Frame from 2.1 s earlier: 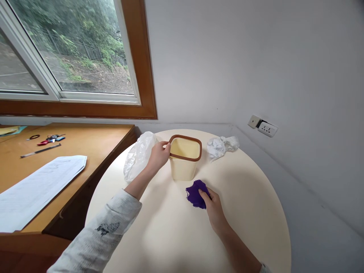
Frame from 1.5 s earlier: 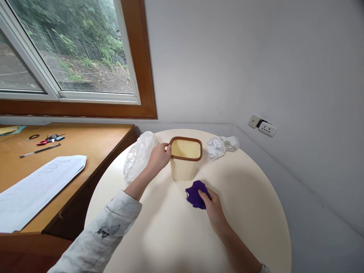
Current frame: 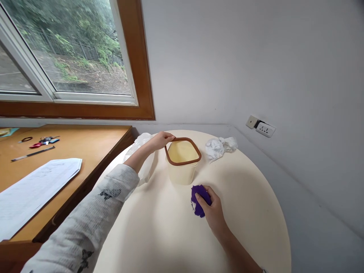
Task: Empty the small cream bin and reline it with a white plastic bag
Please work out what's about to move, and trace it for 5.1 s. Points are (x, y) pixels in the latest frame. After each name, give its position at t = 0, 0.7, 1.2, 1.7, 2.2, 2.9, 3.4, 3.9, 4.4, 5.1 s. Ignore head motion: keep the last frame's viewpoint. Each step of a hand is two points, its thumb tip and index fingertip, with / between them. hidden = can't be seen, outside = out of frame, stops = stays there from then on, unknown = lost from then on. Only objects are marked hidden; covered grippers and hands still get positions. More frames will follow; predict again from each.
purple cloth: (200, 200) (198, 202) (197, 201) (198, 201) (197, 199) (197, 198) (199, 194) (207, 189) (224, 185) (233, 194)
left hand: (177, 136)/(177, 142) (181, 140)/(181, 143) (180, 140)/(180, 142) (179, 142)/(178, 143) (177, 144)/(175, 146) (177, 144)/(176, 146) (176, 143)/(174, 145) (175, 143)/(174, 145) (173, 141)/(172, 144) (157, 151)/(152, 155)
right hand: (197, 193)/(197, 193) (194, 197)/(195, 197) (194, 196)/(194, 197) (194, 197)/(194, 197) (196, 193)/(194, 194) (197, 192)/(194, 193) (202, 188)/(198, 192) (209, 182)/(203, 188) (224, 179)/(221, 180) (238, 188)/(237, 184)

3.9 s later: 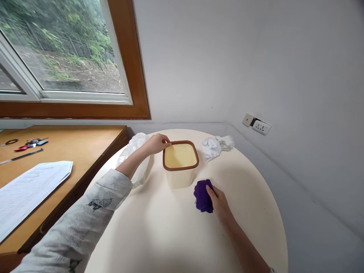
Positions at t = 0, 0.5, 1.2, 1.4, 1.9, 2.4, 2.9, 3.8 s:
purple cloth: (204, 196) (221, 190) (231, 197) (221, 202) stops
loose white plastic bag: (136, 158) (136, 158) (136, 158) (136, 158) (136, 158) (127, 161) (126, 164) (139, 171)
left hand: (171, 144)/(169, 145) (169, 142)/(167, 145) (152, 153)/(146, 157) (140, 159)/(136, 164) (137, 183)/(137, 171) (127, 174)/(129, 175) (126, 170)/(127, 173) (147, 173)/(150, 170)
right hand: (206, 184)/(200, 189) (222, 180)/(218, 180) (235, 188)/(235, 183) (230, 179)/(228, 176) (190, 170)/(187, 164) (187, 172)/(186, 171) (188, 166)/(186, 167) (187, 168)/(185, 169)

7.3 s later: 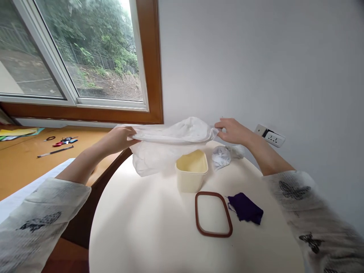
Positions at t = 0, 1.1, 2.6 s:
loose white plastic bag: (171, 143) (175, 150) (148, 159)
right hand: (221, 133)/(223, 136) (223, 131)/(225, 137) (184, 165)/(182, 152)

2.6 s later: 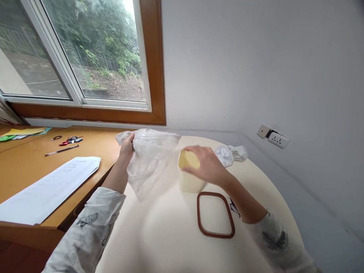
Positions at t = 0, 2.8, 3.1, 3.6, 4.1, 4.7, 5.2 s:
small cream bin: (191, 172) (192, 159) stops
purple cloth: (235, 208) (235, 208) (235, 208) (235, 208) (235, 208) (251, 204) (257, 205)
loose white plastic bag: (151, 159) (153, 196) (145, 204) (165, 195) (171, 205) (166, 193) (177, 198)
left hand: (137, 132)/(137, 134) (126, 165)/(116, 159) (163, 217)/(169, 173) (160, 199)/(160, 203) (168, 211)/(168, 212) (160, 201)/(159, 203) (174, 200)/(174, 203)
right hand: (186, 165)/(184, 152) (177, 212)/(170, 214) (184, 199)/(178, 205) (214, 182)/(209, 185) (191, 199)/(181, 195) (246, 210)/(245, 196) (197, 203)/(196, 180)

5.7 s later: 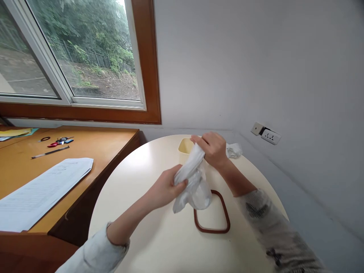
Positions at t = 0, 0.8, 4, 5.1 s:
loose white plastic bag: (192, 178) (191, 160) (170, 171) (175, 180)
left hand: (186, 181)/(189, 177) (177, 168)/(184, 151) (152, 149)/(156, 158) (152, 171)/(155, 165)
right hand: (195, 140)/(193, 140) (189, 152)/(184, 143) (185, 190)/(186, 175) (208, 152)/(201, 154)

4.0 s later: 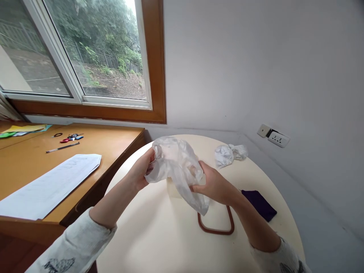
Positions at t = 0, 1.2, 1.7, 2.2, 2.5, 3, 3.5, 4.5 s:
loose white plastic bag: (177, 168) (181, 178) (178, 170) (179, 180) (180, 179) (182, 179) (184, 181) (185, 183)
left hand: (160, 146)/(164, 156) (159, 168)/(162, 162) (155, 155)/(156, 155) (156, 182)/(158, 175) (160, 187)/(159, 176) (170, 192)/(167, 181) (169, 184)/(169, 176) (182, 197)/(184, 203)
right hand: (192, 187)/(193, 173) (214, 151)/(207, 154) (202, 149)/(199, 152) (206, 169)/(208, 169) (205, 177)/(207, 165) (200, 196)/(200, 203) (202, 180)/(202, 185) unknown

